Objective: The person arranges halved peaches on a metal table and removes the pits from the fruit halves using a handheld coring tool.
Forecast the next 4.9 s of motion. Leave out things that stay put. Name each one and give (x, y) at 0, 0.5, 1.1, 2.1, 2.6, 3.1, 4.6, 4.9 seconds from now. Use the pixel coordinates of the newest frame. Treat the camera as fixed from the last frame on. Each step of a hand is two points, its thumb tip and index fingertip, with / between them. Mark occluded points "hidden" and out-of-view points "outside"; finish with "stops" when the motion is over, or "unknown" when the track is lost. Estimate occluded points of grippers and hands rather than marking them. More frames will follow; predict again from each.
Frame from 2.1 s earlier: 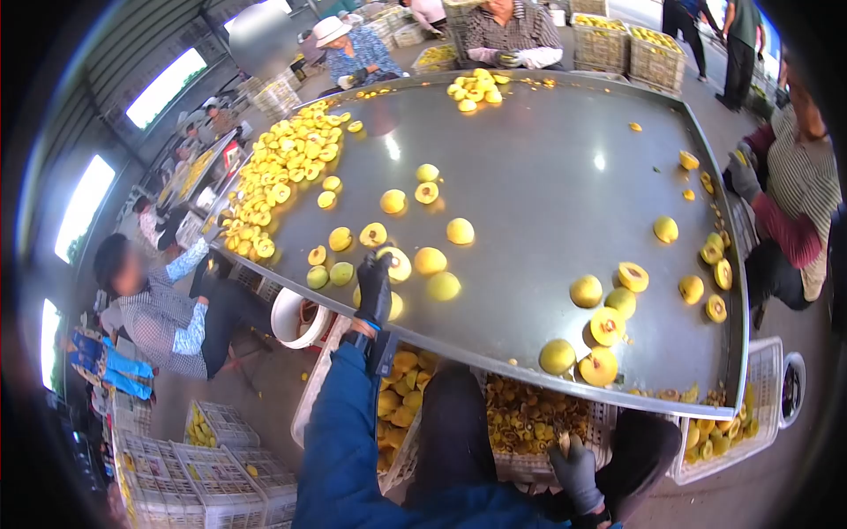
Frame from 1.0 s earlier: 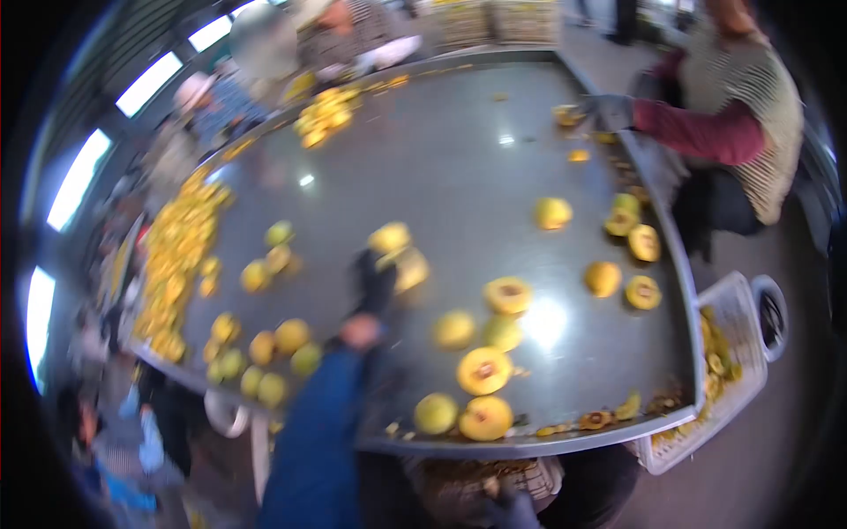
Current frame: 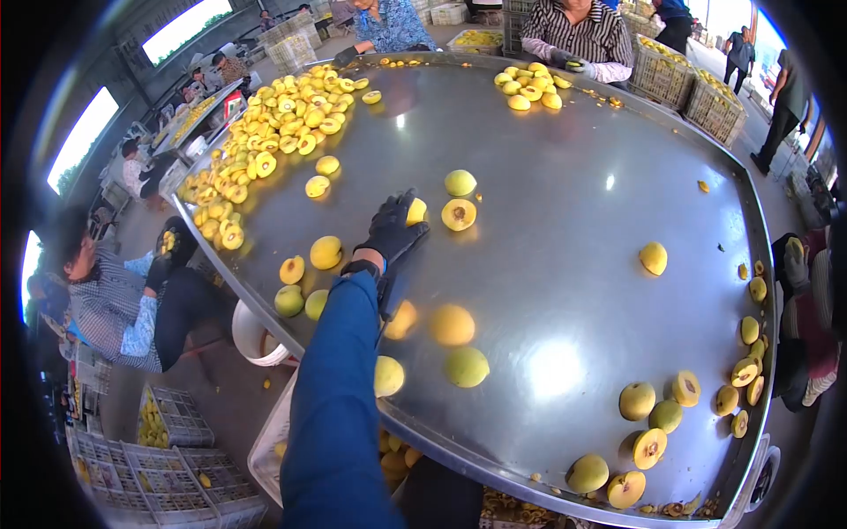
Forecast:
yellow peach half: (414, 212) (432, 238) (586, 357) (732, 356) stops
orange-yellow peach half: (400, 319) (400, 319) (400, 319) (423, 353) (526, 482) outside outside outside
left hand: (424, 226)/(412, 193) (426, 239)/(436, 222) (597, 344)/(596, 347) (394, 336)/(435, 319) (501, 452)/(548, 462) outside outside unknown
right hand: outside/(562, 515) outside/(555, 520) outside outside outside outside outside outside

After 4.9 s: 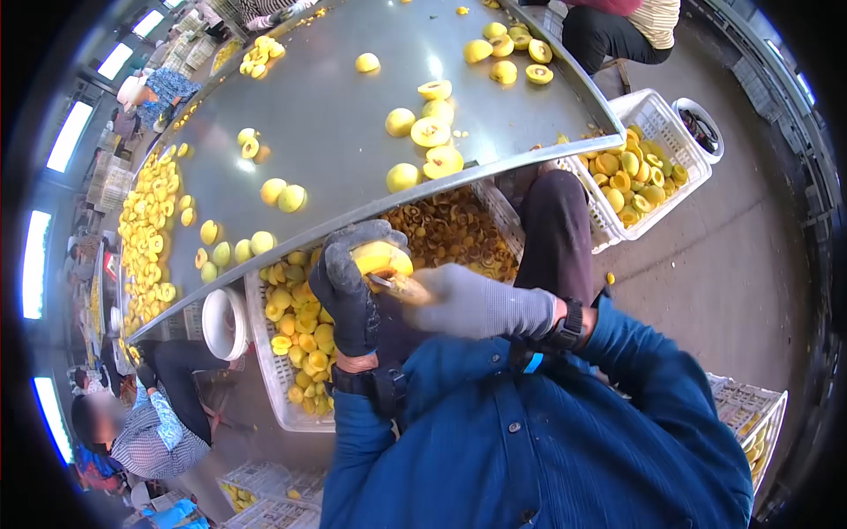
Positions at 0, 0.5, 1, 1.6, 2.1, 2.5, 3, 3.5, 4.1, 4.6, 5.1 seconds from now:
wooden-handled coring tool: (401, 286) (404, 283) (466, 253) (454, 257) (469, 257) (459, 267) hidden hidden (455, 264) stops
orange-yellow peach half: (380, 263) (371, 242) hidden hidden hidden hidden hidden hidden hidden hidden hidden
orange-yellow peach half: (274, 192) (274, 192) (274, 192) (253, 173) (331, 124) hidden hidden hidden hidden hidden hidden
yellow peach half: (209, 231) (209, 231) (209, 231) (209, 231) (209, 231) (209, 231) (211, 221) (264, 170) hidden hidden hidden
small orange peach half: (201, 258) (201, 258) (201, 258) (201, 258) (201, 258) (201, 258) (201, 258) (201, 258) (201, 258) (201, 258) (221, 230)
greenish peach half: (209, 271) (209, 271) (209, 271) (209, 271) (209, 271) (209, 271) (209, 271) (209, 271) (209, 271) (209, 271) (241, 240)
greenish peach half: (222, 254) (222, 254) (222, 254) (222, 254) (222, 254) (222, 254) (222, 254) (222, 254) (222, 254) (258, 223) (301, 213)
greenish peach half: (291, 198) (291, 198) (291, 198) (291, 198) (291, 198) (291, 198) (291, 198) (291, 198) (291, 198) (291, 198) (353, 177)
yellow-green peach half: (244, 251) (244, 251) (244, 251) (244, 251) (244, 251) (244, 251) (244, 251) (244, 251) (244, 251) (250, 248) (271, 240)
yellow-green peach half: (263, 243) (263, 243) (263, 243) (263, 243) (263, 243) (263, 243) (263, 243) (263, 243) (263, 243) (272, 242) (294, 232)
left hand: (336, 250)/(375, 238) (318, 236)/(365, 210) (268, 291)/(262, 286) (236, 177)/(252, 170) (309, 114)/(331, 118) (285, 122)/(276, 124) (218, 220)/(207, 217) (258, 176)/(260, 166) (300, 129)/(290, 126) (246, 214)/(242, 210) (232, 244)/(213, 228)
right hand: (414, 321)/(409, 308) (407, 309)/(406, 307) (470, 261)/(480, 252) (454, 268)/(468, 261) (459, 270)/(471, 263) (463, 280)/(468, 269) (459, 276)/(463, 256) (451, 273)/(461, 269) (455, 277)/(461, 263) (452, 278)/(457, 264) (457, 280)/(462, 269)

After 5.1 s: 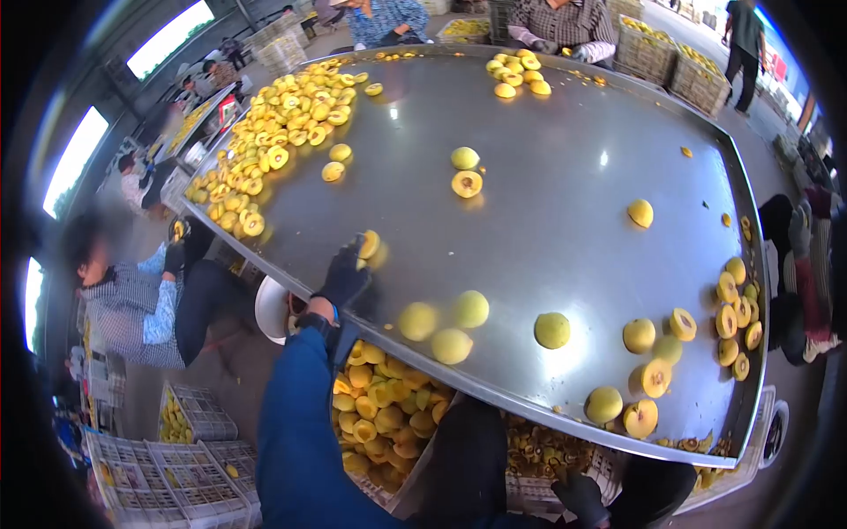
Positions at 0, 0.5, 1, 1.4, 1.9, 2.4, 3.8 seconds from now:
wooden-handled coring tool: (568, 488) (566, 486) (583, 497) (592, 499) (700, 477) (622, 527) outside
small orange peach half: (368, 245) (617, 337) (619, 311) stops
greenish peach half: (389, 296) (487, 324) (591, 350) stops
greenish peach half: (470, 309) (596, 363) (607, 368) (616, 372) stops
greenish peach half: (552, 331) (657, 353) stops
large yellow peach half: (655, 378) (655, 378) (655, 378) (671, 394) (669, 471) outside outside
left hand: (369, 269)/(360, 232) (597, 354)/(619, 326) (640, 381)/(646, 359) (675, 402)/(690, 377) (679, 490)/(685, 449) outside/(653, 523) outside
right hand: (553, 487)/(562, 477) (559, 496)/(567, 492) (574, 509)/(583, 501) (588, 508)/(598, 495) (690, 489)/(687, 467) outside outside

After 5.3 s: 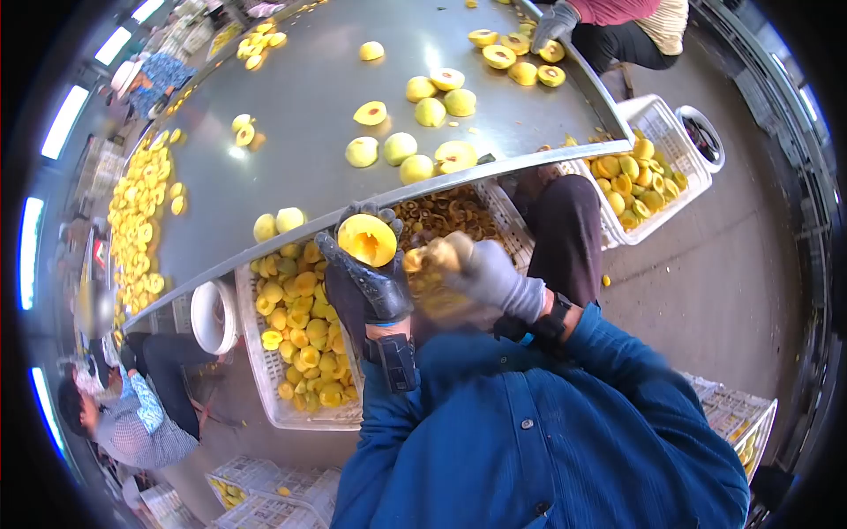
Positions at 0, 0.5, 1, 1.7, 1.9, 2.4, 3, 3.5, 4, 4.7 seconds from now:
wooden-handled coring tool: (438, 254) (469, 267) (456, 258) (391, 256) (397, 259) (410, 259) (423, 239) (429, 253) (443, 284) (455, 266)
yellow-green peach half: (266, 227) (266, 227) (255, 216) (369, 250) (374, 253) (383, 253) (401, 237) (404, 238) (434, 257) (320, 284)
left hand: (322, 241)/(361, 208) (248, 274)/(239, 267) (258, 216)/(259, 202) (307, 248)/(364, 212) (308, 249)/(371, 214) (336, 238)/(367, 210) (345, 229)/(387, 193) (351, 216)/(400, 200) (403, 232)/(428, 226) (279, 289)/(309, 257)
right hand: (438, 269)/(445, 253) (465, 279)/(477, 267) (454, 270)/(464, 257) (407, 276)/(424, 267) (414, 282)/(428, 270) (426, 286)/(436, 263) (443, 265)/(454, 247) (455, 280)/(462, 255) (462, 312)/(454, 294) (478, 264)/(481, 254)

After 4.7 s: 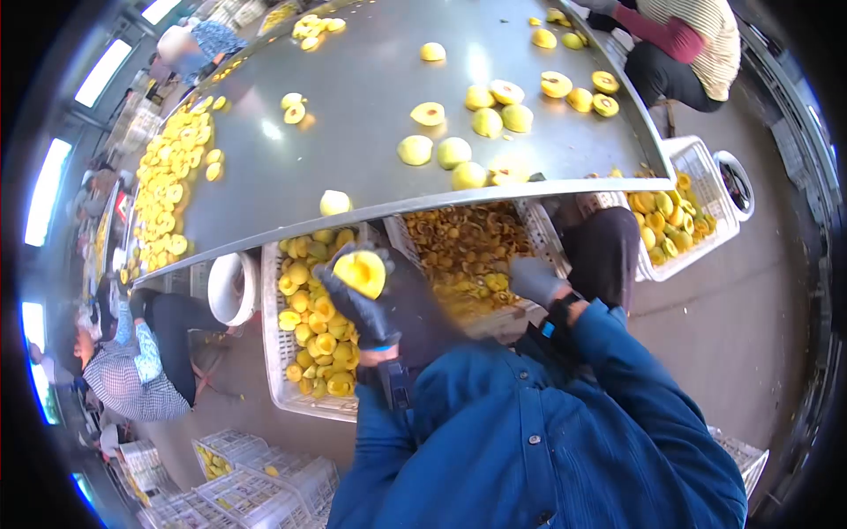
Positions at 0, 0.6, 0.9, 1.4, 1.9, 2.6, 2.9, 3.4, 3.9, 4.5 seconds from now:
wooden-handled coring tool: (496, 276) (497, 269) (477, 239) (467, 245) (494, 243) (520, 224) (488, 275) (482, 276) (494, 279) (482, 289)
yellow-green peach half: (335, 204) (342, 202) (359, 186) (456, 219) (447, 234) (476, 250) (462, 257) (470, 263) (479, 252) (475, 264)
left hand: (319, 271)/(354, 245) (354, 194)/(331, 184) (362, 182)/(361, 166) (436, 216)/(449, 188) (418, 245)/(426, 194) (471, 253)/(471, 234) (418, 234)/(460, 232) (435, 239)/(468, 236) (471, 242)/(471, 227) (426, 238)/(478, 237)
right hand: (513, 278)/(516, 269) (498, 281)/(508, 272) (475, 256)/(487, 247) (473, 265)/(493, 264) (467, 278)/(500, 256) (509, 253)/(506, 259) (496, 288)/(511, 288) (489, 298)/(498, 283) (492, 307)/(486, 306) (482, 318)/(480, 304)

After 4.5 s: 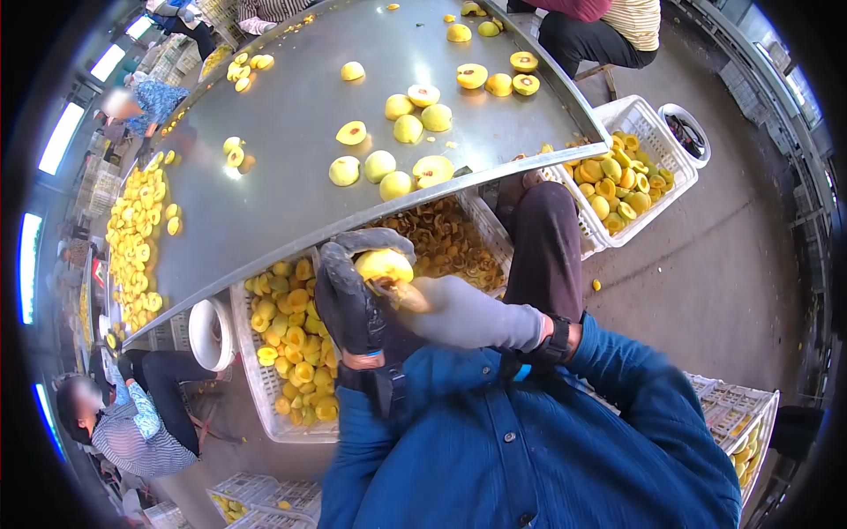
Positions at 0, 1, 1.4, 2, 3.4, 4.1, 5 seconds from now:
wooden-handled coring tool: (402, 292) (413, 286) (432, 281) (452, 277) (396, 273) (403, 276) (395, 262)
greenish peach half: (344, 171) (344, 171) (344, 171) (346, 170) (381, 272) (377, 272) (354, 257)
yellow-green peach half: (383, 270) (377, 263) (308, 314) hidden hidden hidden hidden
left hand: (325, 256)/(384, 244) (335, 253)/(371, 236) (279, 320)/(299, 291) (341, 180)/(332, 153) (336, 245)/(387, 238) (331, 252)/(376, 237) (321, 231)/(356, 216)
right hand: (406, 321)/(405, 307) (406, 297)/(413, 289) (453, 275)/(457, 263) (443, 275)/(454, 268) (411, 303)/(425, 282) (419, 297)/(434, 277) (410, 284)/(424, 262)

